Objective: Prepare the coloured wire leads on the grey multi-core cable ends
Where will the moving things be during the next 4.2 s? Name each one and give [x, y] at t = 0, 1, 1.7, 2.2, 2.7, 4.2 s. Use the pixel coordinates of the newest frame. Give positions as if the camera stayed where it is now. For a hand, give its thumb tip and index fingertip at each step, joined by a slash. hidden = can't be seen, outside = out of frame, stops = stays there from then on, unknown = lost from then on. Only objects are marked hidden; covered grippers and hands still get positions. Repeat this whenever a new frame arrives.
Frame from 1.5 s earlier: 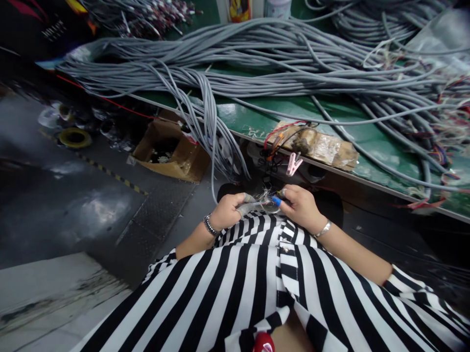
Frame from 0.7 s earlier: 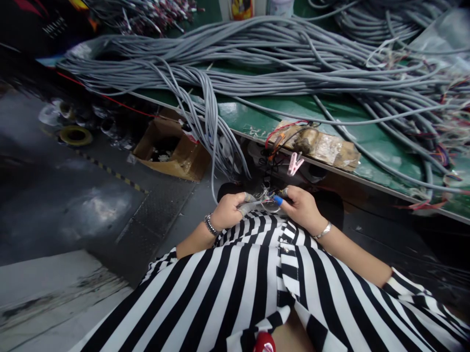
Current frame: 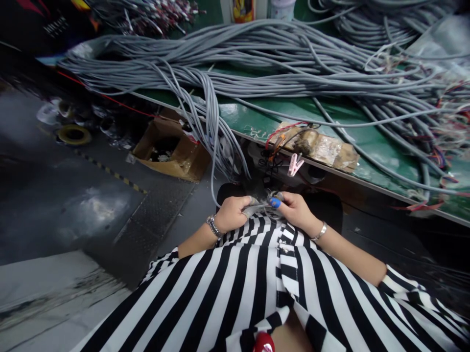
grey multi-core cable with coloured leads: [213, 190] [220, 186] [224, 183] stops
left hand: [254, 209]/[257, 208] [273, 204]/[272, 203] [260, 185]/[255, 186] [267, 189]/[262, 188] [247, 178]/[251, 180] [256, 204]/[257, 202]
right hand: [271, 201]/[280, 209] [280, 191]/[284, 202] [284, 194]/[280, 200] [268, 192]/[272, 194] [271, 192]/[273, 195] [267, 206]/[266, 191]

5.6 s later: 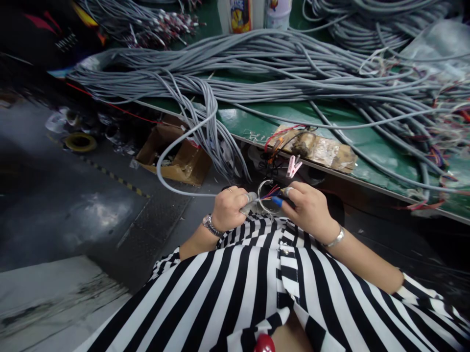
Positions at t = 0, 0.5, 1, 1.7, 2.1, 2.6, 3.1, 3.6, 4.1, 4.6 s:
grey multi-core cable with coloured leads: [165, 186] [165, 185] [166, 184] [166, 184] [168, 184] [174, 188] [184, 189] [208, 189] [214, 189] [220, 190]
left hand: [253, 205]/[256, 204] [254, 204]/[255, 203] [253, 203]/[256, 203] [255, 202]/[254, 202] [255, 203]/[255, 202] [258, 203]/[256, 205] [259, 207]/[260, 207] [261, 209]/[267, 196] [266, 213]/[273, 209] [269, 224]/[270, 221]
right hand: [278, 199]/[286, 203] [278, 199]/[286, 204] [281, 200]/[287, 206] [281, 201]/[288, 205] [278, 204]/[286, 207] [274, 212]/[281, 216] [279, 197]/[281, 201] [283, 191]/[285, 194] [282, 194]/[278, 192] [283, 190]/[281, 192]

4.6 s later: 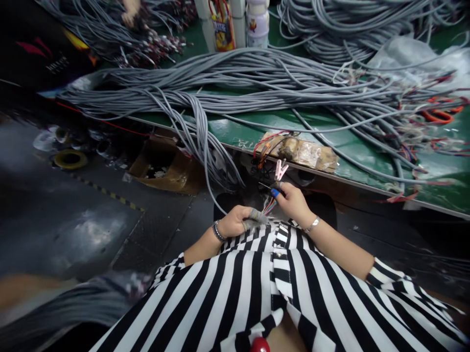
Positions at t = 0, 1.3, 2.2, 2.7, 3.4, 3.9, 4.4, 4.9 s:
grey multi-core cable with coloured leads: [212, 198] [228, 168] [232, 175] [216, 188] [212, 182] [214, 190] [196, 188] [194, 187]
thin metal hand tool: [266, 186] hidden hidden hidden hidden hidden [285, 181] hidden
left hand: [261, 227]/[263, 224] [227, 190]/[230, 190] [238, 202]/[238, 199] [236, 196]/[241, 197] [224, 194]/[233, 199] [243, 207]/[248, 212] [247, 210]/[247, 212] [262, 186]/[264, 186]
right hand: [273, 193]/[272, 195] [248, 200]/[248, 199] [254, 200]/[255, 201] [257, 198]/[259, 198] [256, 206]/[259, 212] [252, 204]/[248, 204] [284, 184]/[289, 192] [285, 163]/[279, 178]

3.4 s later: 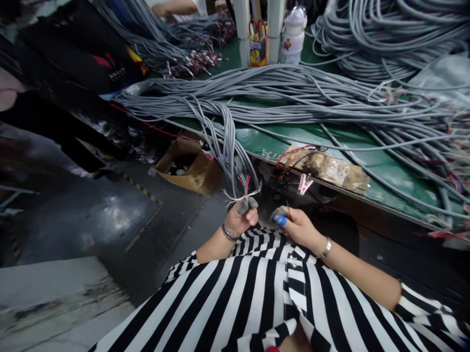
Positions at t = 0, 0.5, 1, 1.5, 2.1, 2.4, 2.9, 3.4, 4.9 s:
grey multi-core cable with coloured leads: [235, 188] [236, 196] [222, 192] [219, 191] [227, 188] [228, 189] [221, 191] [219, 190] [218, 197]
left hand: [246, 201]/[253, 207] [262, 217]/[266, 222] [268, 221]/[266, 223] [285, 199]/[285, 199] [297, 201]/[297, 201] [297, 204]/[296, 205] [279, 227]/[282, 226] [289, 206]/[291, 203] [272, 214]/[275, 208]
right hand: [277, 218]/[278, 224] [272, 215]/[267, 214] [307, 199]/[310, 208] [311, 179]/[302, 192] [312, 175]/[305, 187] [317, 175]/[304, 189] [316, 183]/[303, 196] [310, 176]/[302, 191] [305, 198]/[301, 204]

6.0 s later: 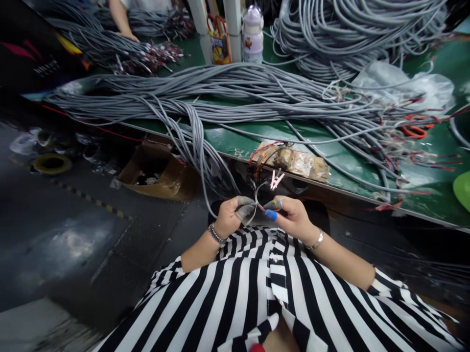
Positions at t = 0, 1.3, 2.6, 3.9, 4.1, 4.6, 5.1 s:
grey multi-core cable with coloured leads: [208, 203] [213, 185] [222, 188] [219, 182] [225, 188] [226, 189] [223, 193]
left hand: [252, 207]/[253, 206] [250, 210]/[252, 209] [263, 210]/[261, 212] [255, 196]/[254, 195] [265, 190]/[262, 191] [269, 194]/[265, 195] [254, 217]/[251, 217]
right hand: [268, 214]/[266, 215] [290, 182]/[287, 195] [293, 171]/[282, 187] [287, 170]/[277, 186] [283, 167]/[275, 183] [284, 168]/[276, 181] unknown

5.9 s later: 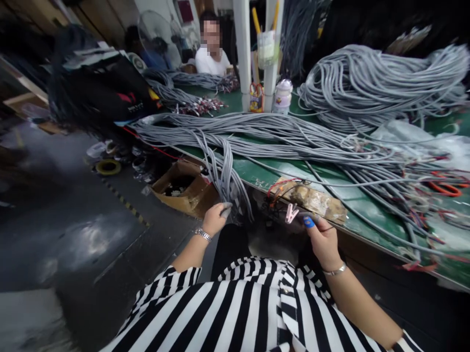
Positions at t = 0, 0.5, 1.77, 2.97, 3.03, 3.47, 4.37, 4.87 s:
grey multi-core cable with coloured leads: [303, 179] [287, 170] [219, 216] [227, 217] [231, 214] [222, 218] [225, 226] [226, 215]
thin metal hand tool: [302, 220] [336, 205] [332, 209] hidden hidden hidden hidden hidden
left hand: [227, 211]/[231, 207] [321, 180]/[324, 177] [214, 228]/[214, 228] [263, 233]/[260, 236] [258, 228]/[257, 232] [263, 233]/[262, 232] [272, 263]/[272, 261] [248, 234]/[247, 233]
right hand: [305, 220]/[302, 221] [340, 210]/[334, 215] [334, 214]/[329, 209] [269, 238]/[269, 237] [273, 238]/[273, 238] [295, 236]/[291, 231] [276, 243]/[282, 250] [269, 235]/[260, 230]

